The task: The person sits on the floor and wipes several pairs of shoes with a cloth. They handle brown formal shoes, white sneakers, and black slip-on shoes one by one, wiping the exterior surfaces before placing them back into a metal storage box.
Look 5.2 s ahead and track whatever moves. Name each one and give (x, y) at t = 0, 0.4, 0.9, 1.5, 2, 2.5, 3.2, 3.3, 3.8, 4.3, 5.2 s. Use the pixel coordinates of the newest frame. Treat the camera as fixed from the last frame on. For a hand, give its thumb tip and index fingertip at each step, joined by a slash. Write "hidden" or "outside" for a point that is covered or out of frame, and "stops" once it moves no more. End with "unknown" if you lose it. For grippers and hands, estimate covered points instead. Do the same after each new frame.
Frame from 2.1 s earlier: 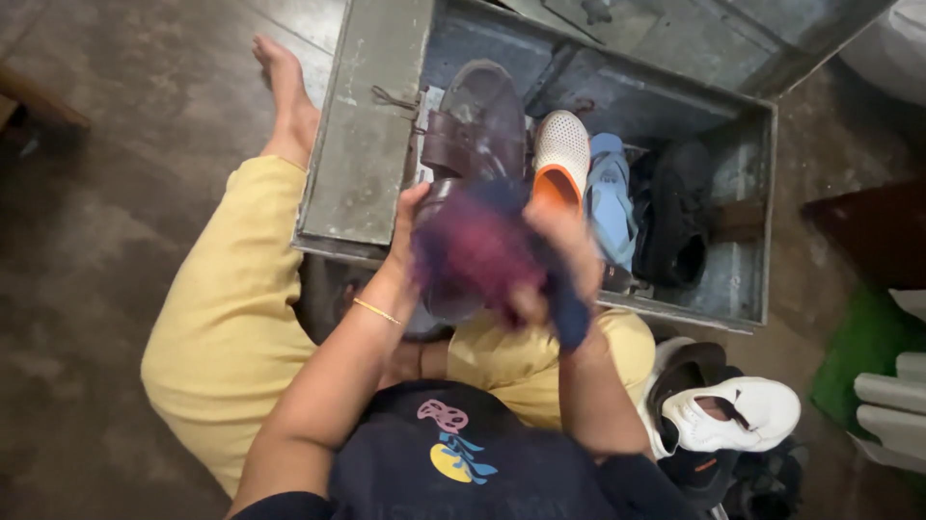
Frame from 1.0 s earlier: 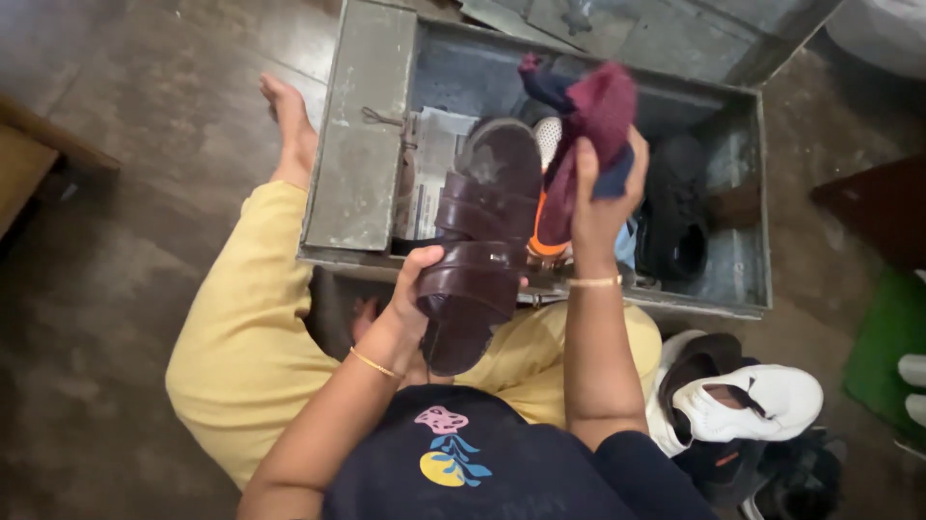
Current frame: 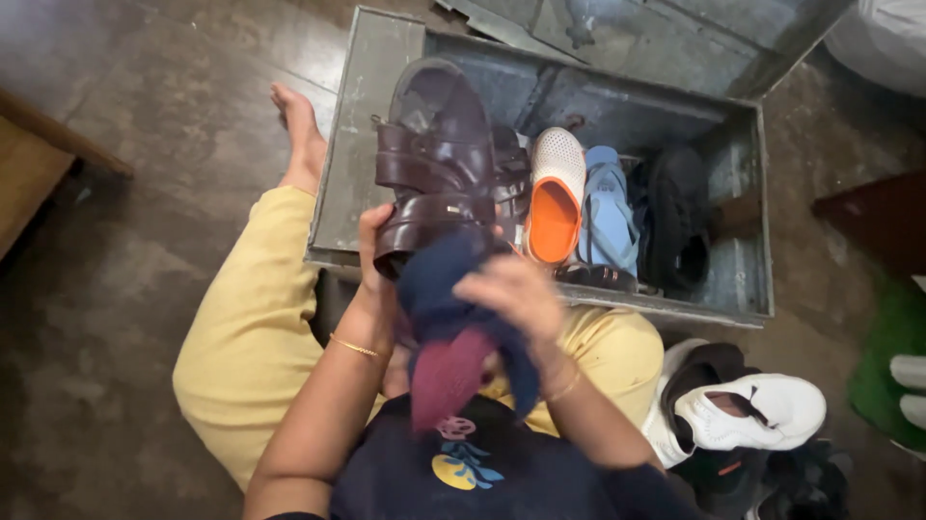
brown leather slide sandal: (437, 181) (438, 177) (410, 169) (382, 191) (411, 175) (470, 207) (366, 190) (363, 199) (372, 152) (433, 181) (475, 210)
maroon and navy cloth: (456, 329) (399, 311) (404, 283) (562, 259) (436, 327) (467, 366) (411, 324) (445, 311) (404, 262) (479, 310) (471, 343)
left hand: (381, 204)/(470, 204) (386, 207)/(464, 203) (359, 193)/(444, 187) (325, 188)/(405, 166) (367, 190)/(430, 179) (457, 241)/(469, 212) (323, 176)/(377, 168) (309, 175)/(368, 165) (339, 179)/(394, 176) (450, 252)/(422, 176) (507, 290)/(444, 179)
right hand: (469, 353)/(466, 285) (411, 351)/(407, 289) (426, 312)/(418, 259) (566, 246)/(582, 225) (425, 316)/(439, 270) (459, 258)/(464, 212) (433, 337)/(417, 292) (471, 322)/(464, 276) (439, 311)/(420, 298) (458, 278)/(433, 254) (459, 263)/(489, 155)

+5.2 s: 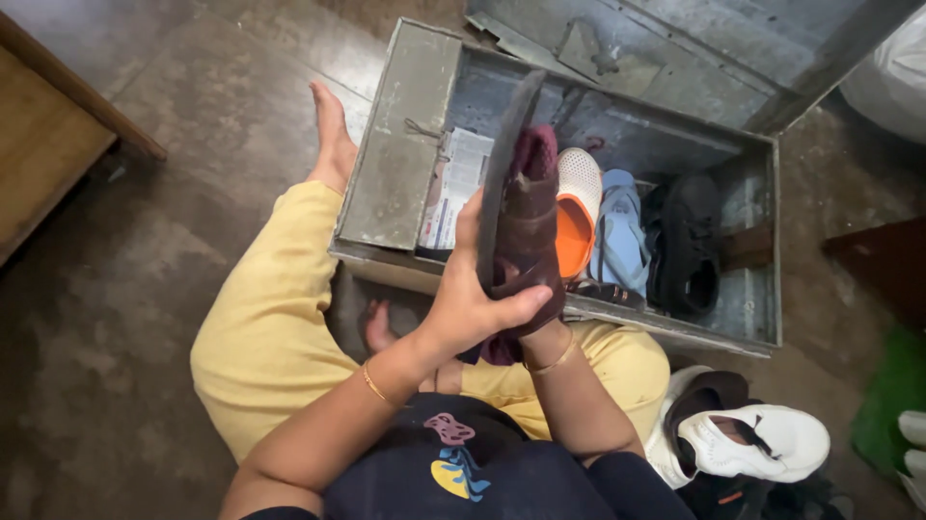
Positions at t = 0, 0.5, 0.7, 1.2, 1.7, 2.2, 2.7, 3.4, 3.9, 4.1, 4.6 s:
brown leather slide sandal: (518, 217) (486, 213) (494, 221) (523, 228) (509, 195) (388, 156) (456, 178) (476, 267) (475, 230) (489, 272) (485, 299)
maroon and navy cloth: (506, 344) (471, 357) (462, 359) (501, 359) (501, 354) (460, 343) (496, 251) (555, 183) (554, 289) (594, 204) (537, 194)
left hand: (542, 297)/(491, 185) (508, 278)/(464, 182) (510, 285)/(474, 184) (526, 301)/(517, 216) (510, 284)/(481, 204) (344, 182)/(438, 168) (407, 244)/(475, 229) (441, 303)/(496, 257) (417, 283)/(508, 270) (461, 317)/(506, 278) (466, 338)/(504, 296)
right hand: (503, 264)/(539, 165) (468, 304)/(461, 266) (479, 308)/(470, 267) (483, 260)/(502, 200) (500, 272)/(499, 236) (489, 365)/(453, 340) (454, 288)/(485, 221) (514, 257)/(506, 192) (597, 267)/(599, 251) (524, 255)/(560, 205) (513, 233)/(510, 188)

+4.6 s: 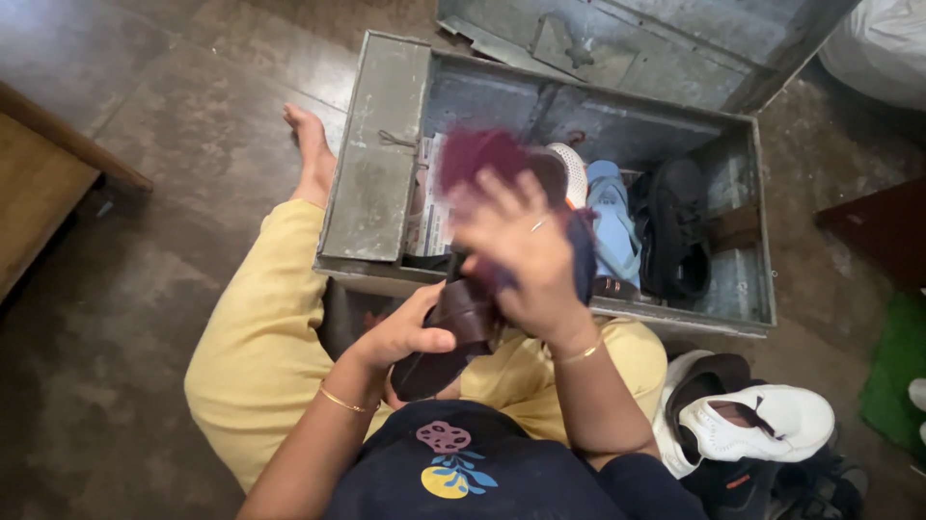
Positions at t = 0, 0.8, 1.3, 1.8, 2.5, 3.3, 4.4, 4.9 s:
brown leather slide sandal: (463, 303) (463, 245) (380, 177) (400, 188) (472, 196) (521, 240) (775, 461) (775, 461)
maroon and navy cloth: (499, 195) (523, 226) (434, 355) (458, 298) (482, 357) (446, 322) stops
left hand: (444, 344)/(483, 298) (421, 309)/(473, 272) (363, 250)/(407, 219) (361, 238)/(430, 224) (471, 277)/(471, 231) (487, 262)/(530, 264) (602, 369)/(605, 354) (499, 246)/(494, 226)
right hand: (479, 236)/(471, 191) (517, 249)/(548, 209) (421, 383)/(401, 345) (413, 335)/(411, 284) (460, 312)/(467, 256) (540, 295)/(535, 278) (710, 379)/(745, 359) (527, 262)/(534, 245)

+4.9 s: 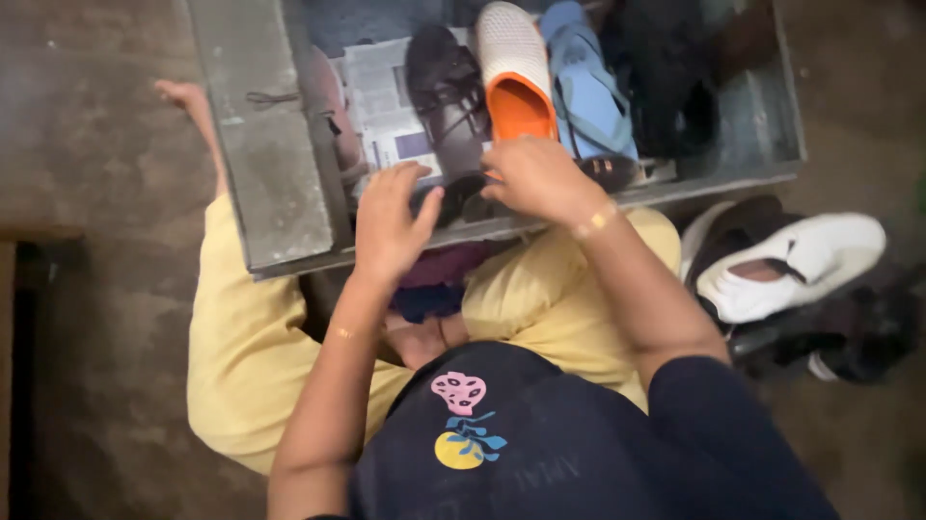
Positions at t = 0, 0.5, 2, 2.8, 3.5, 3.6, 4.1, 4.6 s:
brown leather slide sandal: (449, 101) (449, 101) (432, 99) (445, 51) (376, 167) (347, 174) (376, 218) (403, 244)
maroon and navy cloth: (437, 279) (437, 279) (437, 279) (437, 279) (437, 279) (437, 279) (480, 248) (502, 166)
left hand: (442, 195)/(428, 174) (440, 189)/(418, 174) (446, 187)/(423, 186) (433, 172)/(375, 139) (425, 239)/(423, 207) (381, 236)/(405, 226) (313, 255)/(421, 247) (350, 253)/(430, 252)
right hand: (487, 197)/(490, 172) (455, 150)/(427, 120) (446, 149)/(419, 132) (461, 58)/(451, 51) (412, 239)/(402, 215) (432, 259)/(461, 239) (423, 302)/(400, 280) (529, 181)/(532, 124)

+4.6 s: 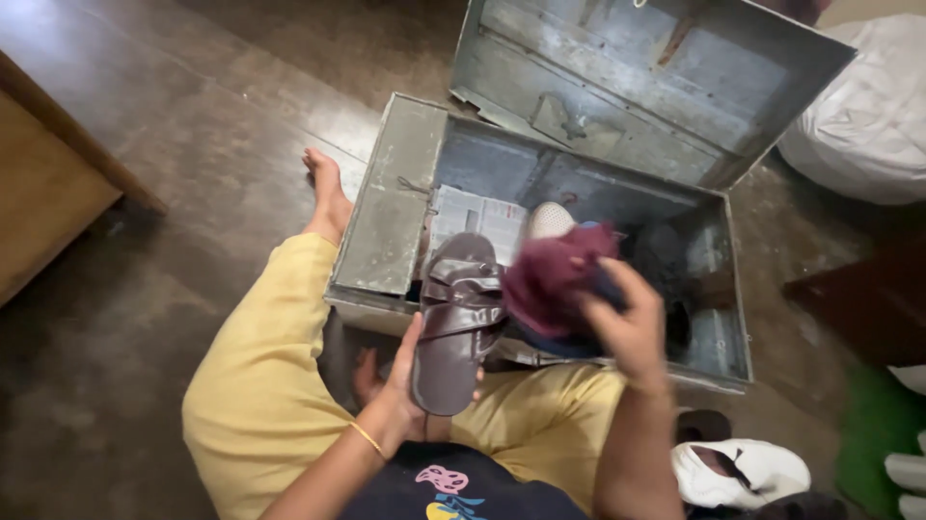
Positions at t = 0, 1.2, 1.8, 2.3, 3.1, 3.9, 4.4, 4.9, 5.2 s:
brown leather slide sandal: (459, 321) (453, 336) (456, 283) (453, 328) (450, 328) (457, 308) (453, 335) (461, 302) (466, 291)
maroon and navy cloth: (561, 286) (486, 277) (479, 322) (458, 258) (464, 253) (523, 330) (465, 272) (455, 431) (459, 312)
left hand: (414, 313)/(474, 336) (420, 330)/(470, 333) (419, 328)/(464, 326) (411, 327)/(473, 343) (410, 323)/(469, 341) (415, 326)/(471, 337) (418, 332)/(459, 328) (412, 329)/(470, 342) (418, 341)/(461, 339)
right hand: (583, 299)/(593, 265) (444, 284)/(427, 265) (436, 339)/(427, 312) (431, 286)/(405, 278) (429, 263)/(413, 239) (477, 330)/(509, 307) (438, 327)/(444, 274) (470, 463)/(436, 427) (444, 352)/(454, 299)

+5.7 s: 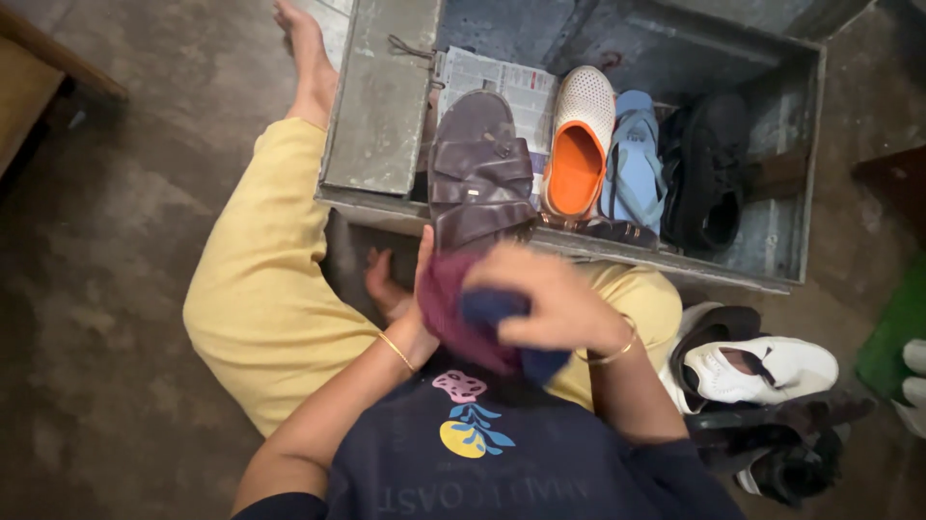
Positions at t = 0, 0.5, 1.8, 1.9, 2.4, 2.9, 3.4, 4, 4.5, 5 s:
brown leather slide sandal: (479, 188) (477, 173) (474, 215) (478, 209) (476, 221) (471, 207) (477, 205) (474, 177) (472, 192) (468, 193)
maroon and navy cloth: (485, 311) (459, 249) (475, 102) (543, 80) (500, 125) (682, 258) (579, 272) (479, 243) (517, 247) (565, 251)
left hand: (426, 235)/(492, 259) (431, 248)/(465, 237) (445, 236)/(497, 250) (449, 239)/(496, 256) (448, 240)/(499, 255) (434, 230)/(493, 245) (439, 228)/(499, 245) (423, 231)/(469, 229) (484, 251)/(464, 188) (472, 231)/(463, 192)
right hand: (499, 331)/(472, 284) (458, 318)/(446, 258) (510, 140)/(481, 134) (537, 117)/(517, 101) (506, 146)/(498, 131) (751, 225)/(700, 185) (597, 259)/(611, 281) (476, 273)/(465, 220) (536, 227)/(524, 208) (616, 223)/(630, 209)

